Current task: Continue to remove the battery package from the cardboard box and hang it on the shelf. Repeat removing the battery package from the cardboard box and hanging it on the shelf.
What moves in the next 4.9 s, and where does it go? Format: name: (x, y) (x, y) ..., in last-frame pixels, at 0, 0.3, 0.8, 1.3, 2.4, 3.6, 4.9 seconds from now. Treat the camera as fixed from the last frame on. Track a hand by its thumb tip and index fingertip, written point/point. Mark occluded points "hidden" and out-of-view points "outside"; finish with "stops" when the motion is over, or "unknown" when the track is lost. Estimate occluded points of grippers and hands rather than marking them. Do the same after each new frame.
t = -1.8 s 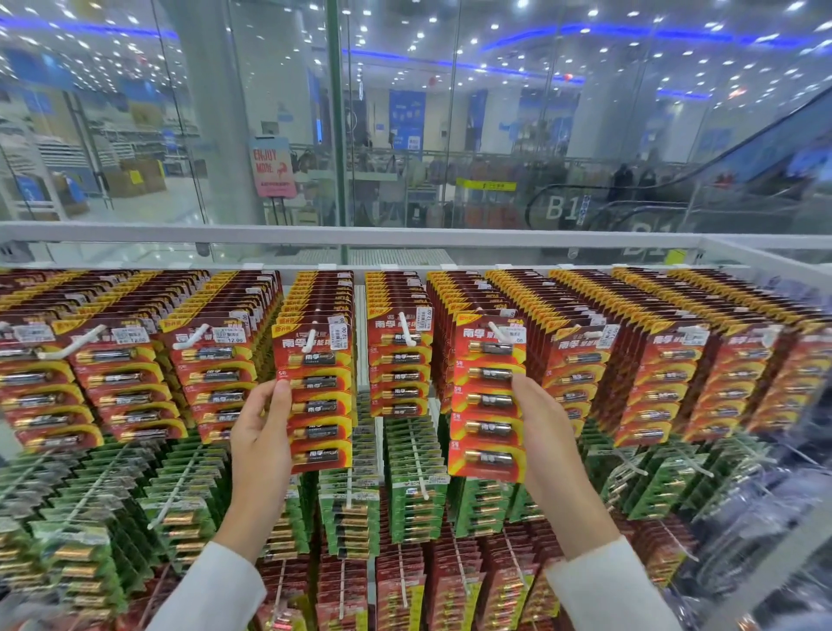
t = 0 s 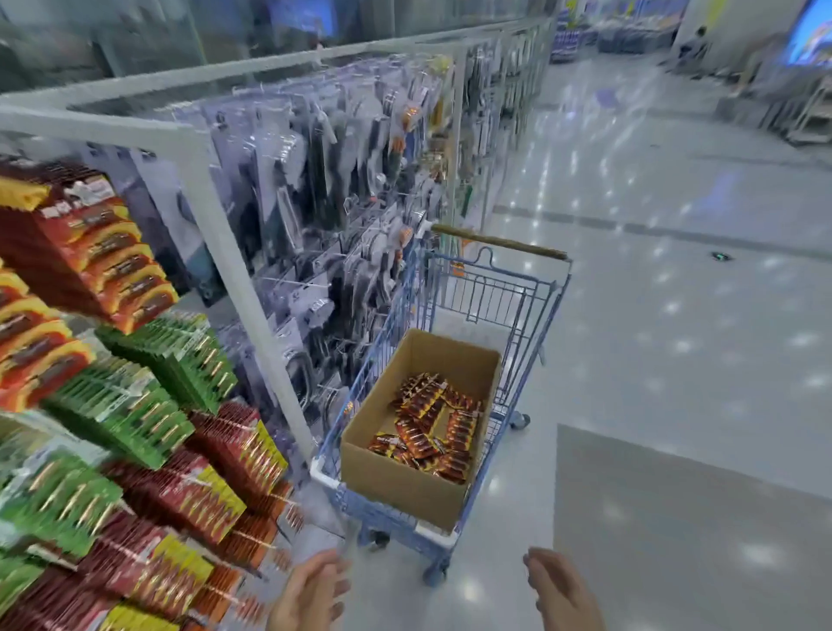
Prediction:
red and yellow battery pack: (424, 398) (424, 398) (424, 398) (424, 398) (392, 403) (384, 371) hidden
red and yellow battery pack: hidden hidden hidden hidden (456, 407) (439, 354) outside

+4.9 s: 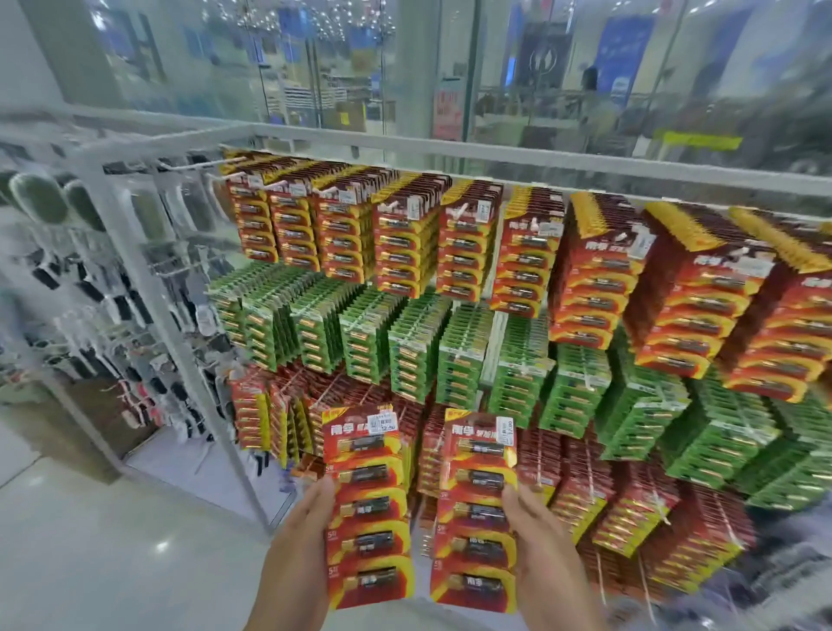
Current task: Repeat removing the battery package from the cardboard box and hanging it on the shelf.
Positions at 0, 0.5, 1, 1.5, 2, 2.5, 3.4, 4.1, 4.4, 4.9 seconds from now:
red and yellow battery pack: (368, 507) (405, 367) (448, 284) (451, 269) (458, 268) (459, 266) (468, 283) (468, 283) hidden hidden
red and yellow battery pack: (476, 510) (482, 424) (501, 401) (515, 346) (523, 305) (524, 307) (523, 273) (523, 273) hidden hidden
left hand: (332, 463)/(356, 464) (378, 334)/(402, 339) (420, 253)/(441, 259) (432, 228)/(450, 241) (436, 232)/(455, 244) (437, 236)/(455, 247) (416, 315)/(427, 318) (515, 493)/(524, 501) (623, 602)/(638, 620) outside
right hand: (496, 475)/(490, 468) (504, 388)/(508, 388) (519, 359)/(522, 372) (538, 305)/(541, 305) (549, 264)/(559, 268) (548, 269)/(560, 270) (530, 306)/(529, 301) (657, 630)/(651, 623) outside outside

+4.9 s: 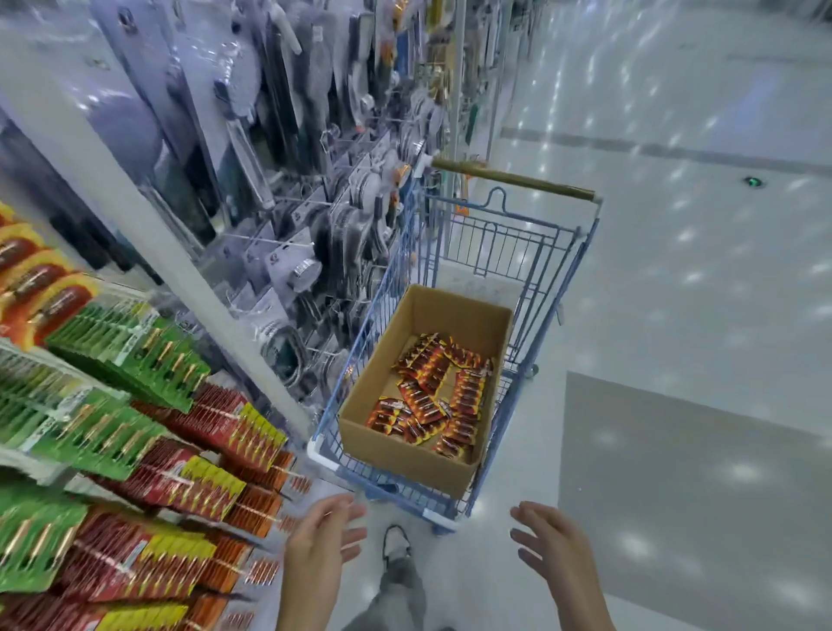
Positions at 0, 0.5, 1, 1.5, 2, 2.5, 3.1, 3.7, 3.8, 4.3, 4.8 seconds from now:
red and yellow battery pack: (385, 416) (385, 416) (388, 413) (389, 415) (399, 407) (379, 401) (367, 405) (332, 418) (300, 449) outside hidden
red and yellow battery pack: (420, 401) (420, 401) (420, 401) (420, 401) (420, 401) (418, 396) (411, 386) (395, 359) (373, 375) outside hidden
left hand: (343, 503)/(356, 502) (388, 389)/(392, 389) (385, 413)/(380, 426) (396, 426)/(375, 430) (399, 413)/(399, 415) (384, 399)/(372, 395) (372, 405)/(360, 395) (303, 422)/(301, 404) (269, 453)/(264, 434) outside unknown
right hand: (521, 514)/(516, 513) (497, 411)/(492, 413) (484, 401)/(475, 400) (462, 398)/(453, 397) (439, 379)/(438, 384) (416, 399)/(436, 399) (411, 393)/(413, 389) (401, 360)/(383, 346) (385, 357)/(361, 357) outside unknown

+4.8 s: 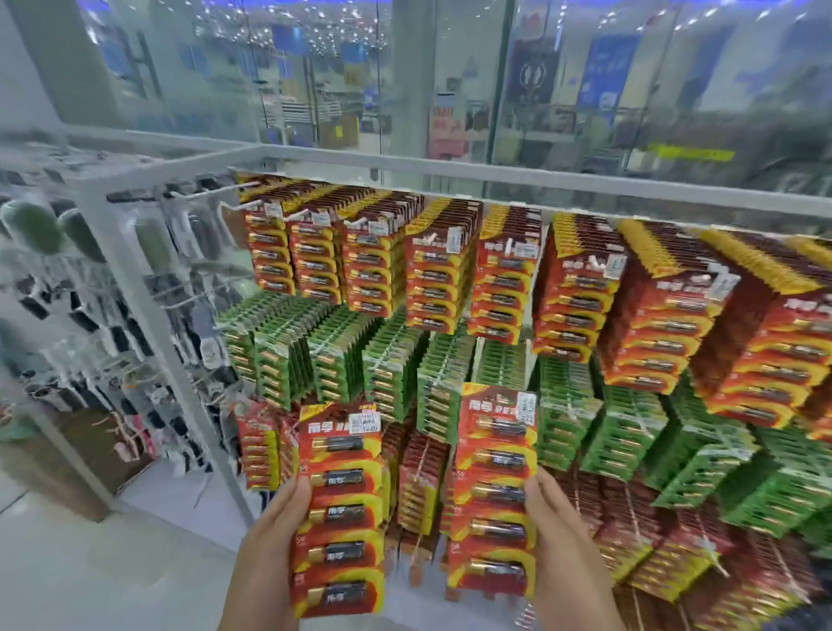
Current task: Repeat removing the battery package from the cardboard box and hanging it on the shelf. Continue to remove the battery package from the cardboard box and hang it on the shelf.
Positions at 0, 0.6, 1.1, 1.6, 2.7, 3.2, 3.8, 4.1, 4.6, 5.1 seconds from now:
red and yellow battery pack: (339, 510) (345, 434) (351, 389) (346, 291) (367, 271) stops
red and yellow battery pack: (494, 489) (505, 325) (498, 318) (499, 303) stops
left hand: (315, 481)/(335, 472) (322, 404)/(343, 411) (335, 349)/(347, 357) (315, 262)/(336, 264) (334, 335)/(339, 333) unknown
right hand: (524, 475)/(513, 464) (533, 299)/(530, 294) (518, 304)/(503, 298) (514, 289)/(506, 294) (520, 454)/(518, 466) outside outside outside outside outside

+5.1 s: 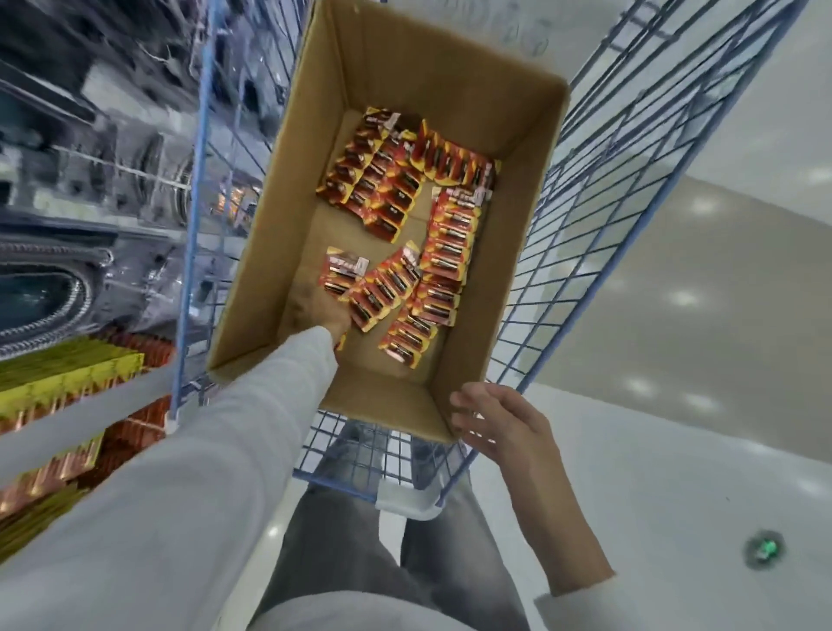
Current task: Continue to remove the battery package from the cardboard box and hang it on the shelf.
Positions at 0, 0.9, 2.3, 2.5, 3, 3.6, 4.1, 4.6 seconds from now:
red and yellow battery pack: (338, 289) (314, 312) outside hidden hidden outside hidden hidden
red and yellow battery pack: (383, 286) (385, 283) outside outside outside outside outside outside
left hand: (350, 297)/(335, 299) (332, 301)/(313, 287) outside unknown
right hand: (467, 392)/(456, 397) (371, 286)/(384, 301) outside unknown

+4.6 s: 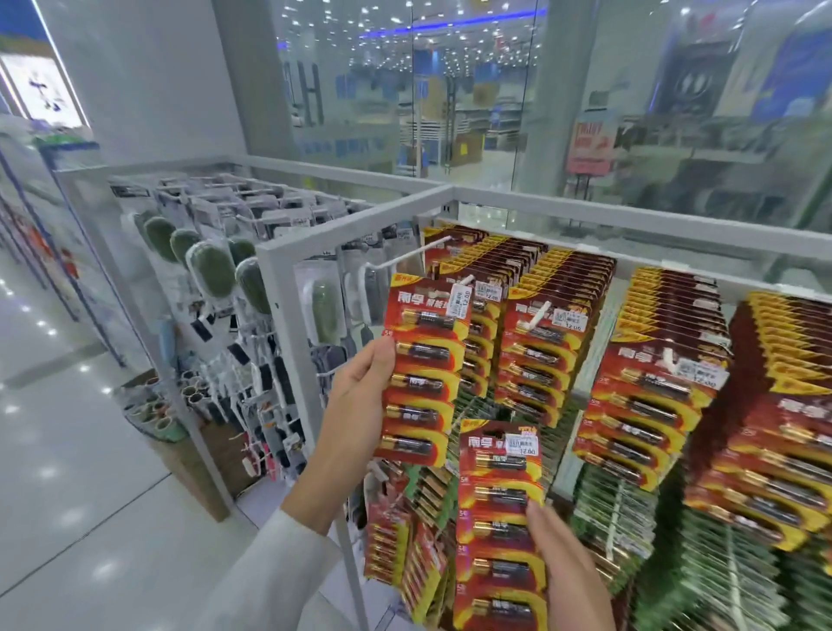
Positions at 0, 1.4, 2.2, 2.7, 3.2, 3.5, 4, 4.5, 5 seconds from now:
red and yellow battery pack: (421, 371) (456, 346) (460, 334) hidden hidden hidden hidden hidden hidden
red and yellow battery pack: (501, 531) (526, 418) (540, 380) (540, 380) hidden hidden hidden hidden hidden
left hand: (391, 343)/(419, 352) (430, 320)/(455, 333) (422, 447)/(431, 439) outside unknown
right hand: (520, 486)/(522, 505) (535, 388)/(522, 383) (564, 559)/(565, 539) unknown

